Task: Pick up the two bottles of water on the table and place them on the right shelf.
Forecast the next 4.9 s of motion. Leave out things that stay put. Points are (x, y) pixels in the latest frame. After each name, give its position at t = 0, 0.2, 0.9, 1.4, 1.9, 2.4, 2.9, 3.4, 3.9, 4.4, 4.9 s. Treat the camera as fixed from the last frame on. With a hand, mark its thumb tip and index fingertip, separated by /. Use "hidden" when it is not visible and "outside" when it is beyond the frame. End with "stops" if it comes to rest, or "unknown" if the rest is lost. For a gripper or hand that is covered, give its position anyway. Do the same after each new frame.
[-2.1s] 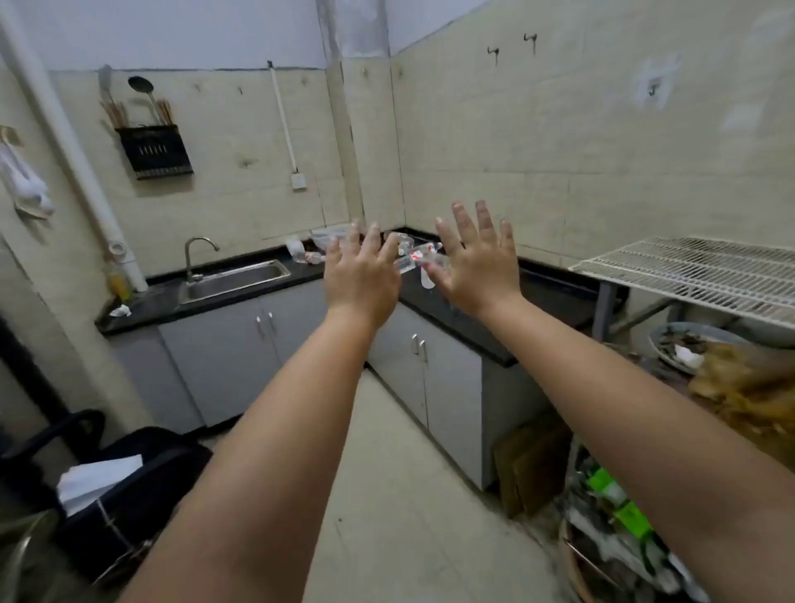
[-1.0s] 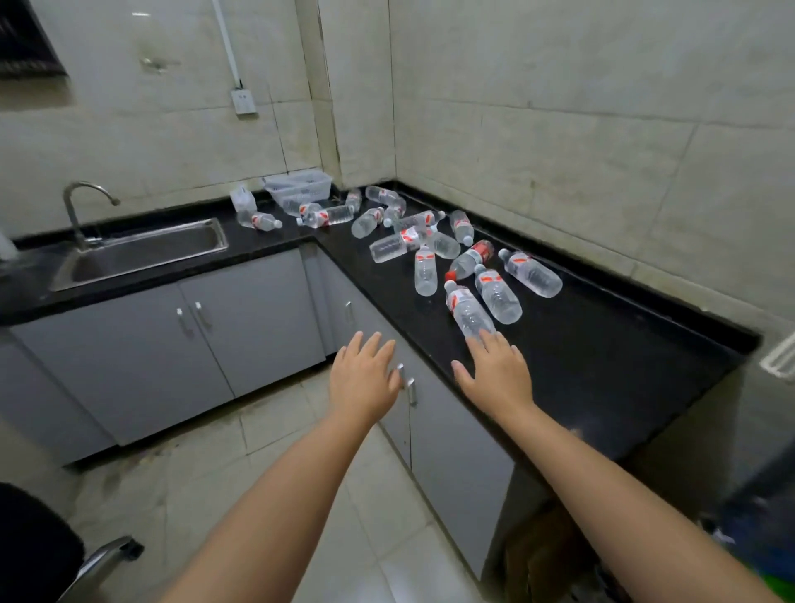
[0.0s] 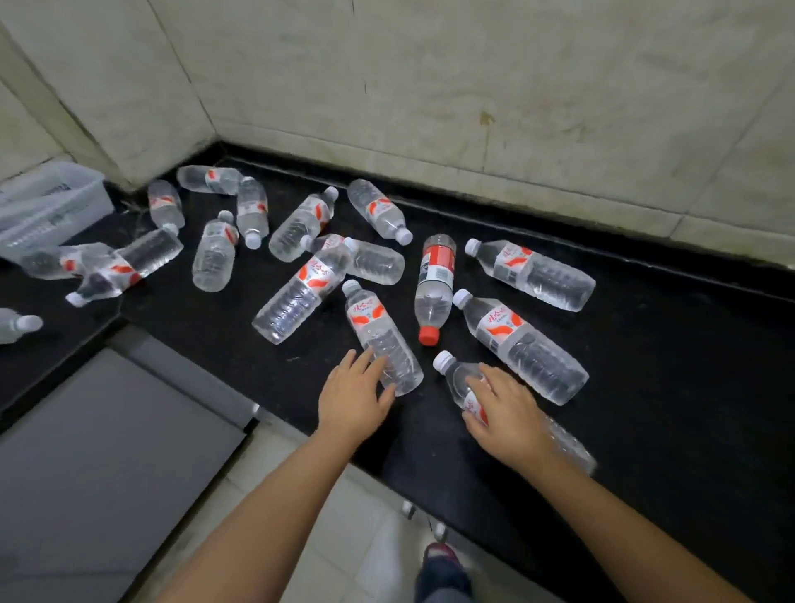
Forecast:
clear water bottle with white cap: (383, 338) (383, 338) (363, 373) (356, 376) (519, 385) hidden hidden outside outside outside outside
clear water bottle with white cap: (514, 414) (513, 418) (511, 424) (508, 428) (689, 507) hidden hidden outside outside outside outside
left hand: (393, 378)/(381, 344) (391, 340)/(377, 312) (387, 351)/(385, 314) (390, 339)/(391, 307) (538, 410)/(579, 352) unknown
right hand: (469, 440)/(473, 406) (463, 457)/(468, 402) (452, 404)/(465, 361) (447, 427)/(466, 380) (623, 464)/(721, 438) unknown

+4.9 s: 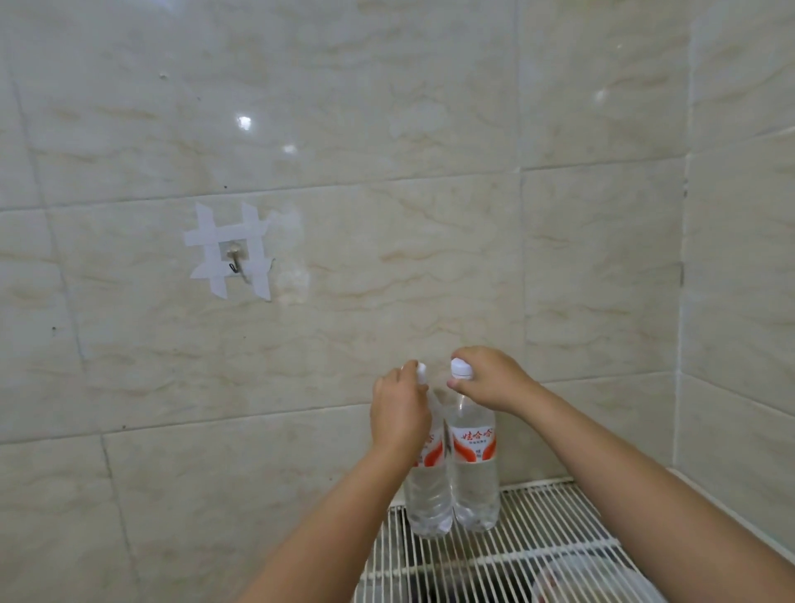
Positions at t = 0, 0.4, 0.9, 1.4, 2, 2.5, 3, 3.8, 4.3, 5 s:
clear water bottle with white cap: (427, 455) (426, 458) (416, 473) stops
left hand: (415, 381)/(413, 359) (426, 383)/(415, 351) (177, 508)/(169, 452) unknown
right hand: (444, 376)/(451, 371) (444, 377)/(450, 341) (274, 494)/(277, 434) unknown

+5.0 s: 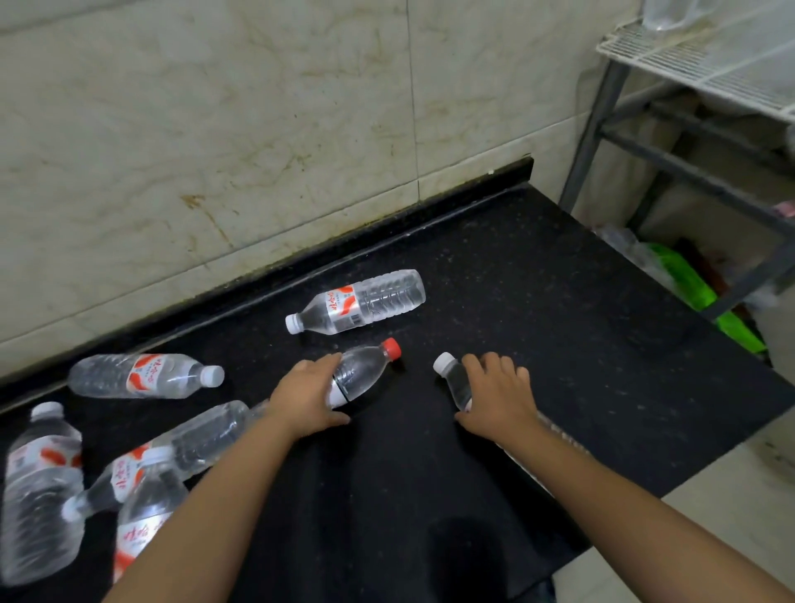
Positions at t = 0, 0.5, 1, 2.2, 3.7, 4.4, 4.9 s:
water bottle with red cap and red label: (328, 387) (313, 370) (304, 363) outside outside outside outside
clear water bottle with white cap: (512, 425) (521, 423) (521, 422) outside outside outside outside
left hand: (354, 412)/(343, 348) (348, 379)/(333, 317) (352, 361)/(338, 324) outside outside outside outside
right hand: (452, 406)/(460, 358) (452, 401)/(463, 358) (449, 400)/(463, 357) outside outside outside outside

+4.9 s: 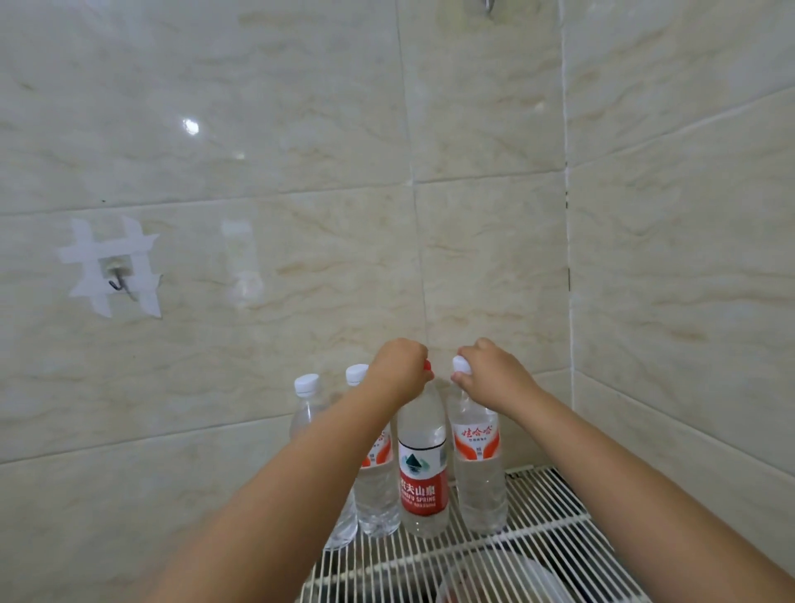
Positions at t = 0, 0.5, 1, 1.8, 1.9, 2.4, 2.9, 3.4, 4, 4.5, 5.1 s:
water bottle with red cap and red label: (422, 456) (421, 454) (417, 445) (414, 437) stops
clear water bottle with white cap: (476, 448) (472, 448) (462, 438) (465, 420) stops
left hand: (429, 364)/(416, 365) (422, 375)/(412, 363) (415, 373)/(407, 360) (333, 413)/(336, 362) (243, 470)/(243, 412) unknown
right hand: (452, 368)/(457, 351) (454, 375)/(467, 380) (448, 366)/(444, 357) (385, 389)/(380, 348) (317, 442)/(313, 401) unknown

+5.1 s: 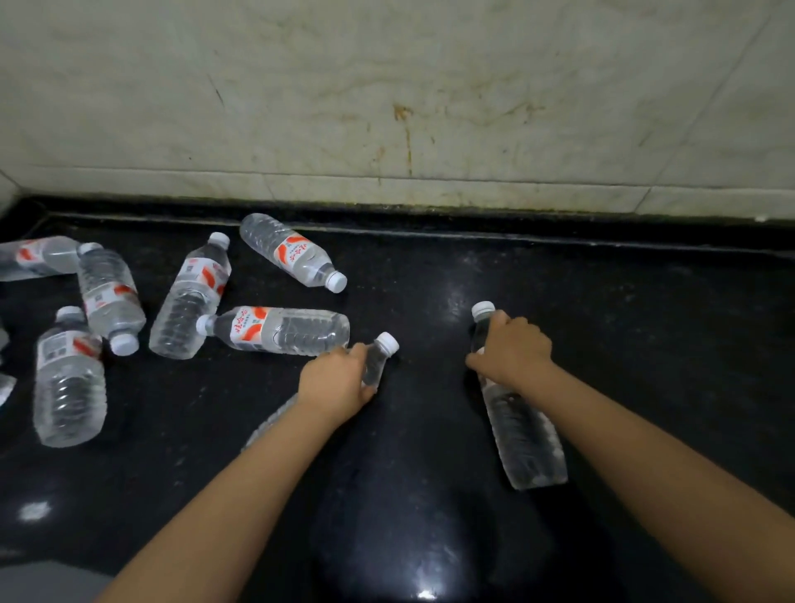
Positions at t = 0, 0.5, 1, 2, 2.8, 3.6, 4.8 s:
clear water bottle with white cap: (323, 397) (330, 402) (484, 417) hidden hidden outside outside
clear water bottle with white cap: (517, 399) (531, 416) (655, 520) hidden hidden outside outside
left hand: (373, 375)/(358, 354) (375, 385)/(359, 360) (555, 420)/(538, 350) unknown
right hand: (468, 356)/(499, 322) (483, 359)/(520, 331) (640, 525)/(733, 519) unknown

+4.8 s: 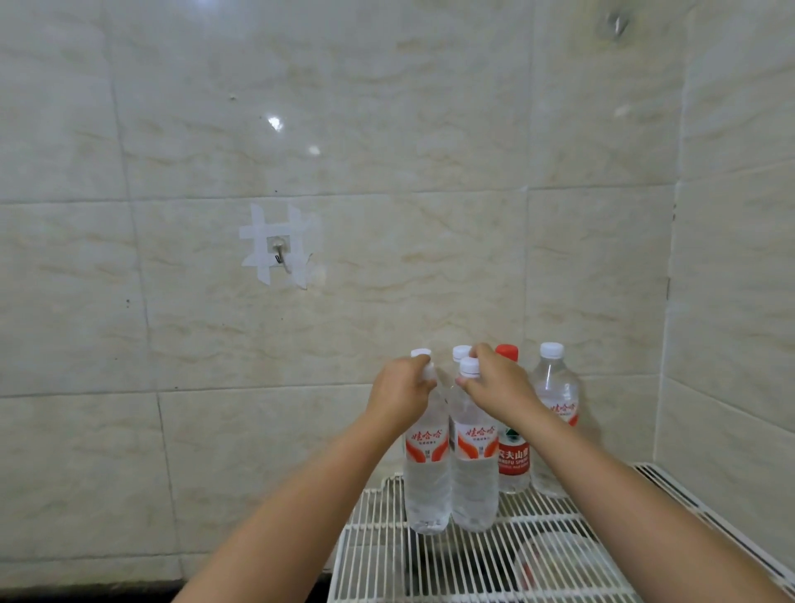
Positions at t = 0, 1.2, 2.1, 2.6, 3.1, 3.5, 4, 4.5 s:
clear water bottle with white cap: (427, 448) (437, 464) hidden hidden hidden hidden hidden hidden
clear water bottle with white cap: (475, 448) (487, 436) hidden hidden hidden hidden hidden hidden
left hand: (430, 374)/(422, 361) (326, 426)/(330, 386) unknown
right hand: (454, 372)/(466, 354) (380, 446)/(387, 395) unknown

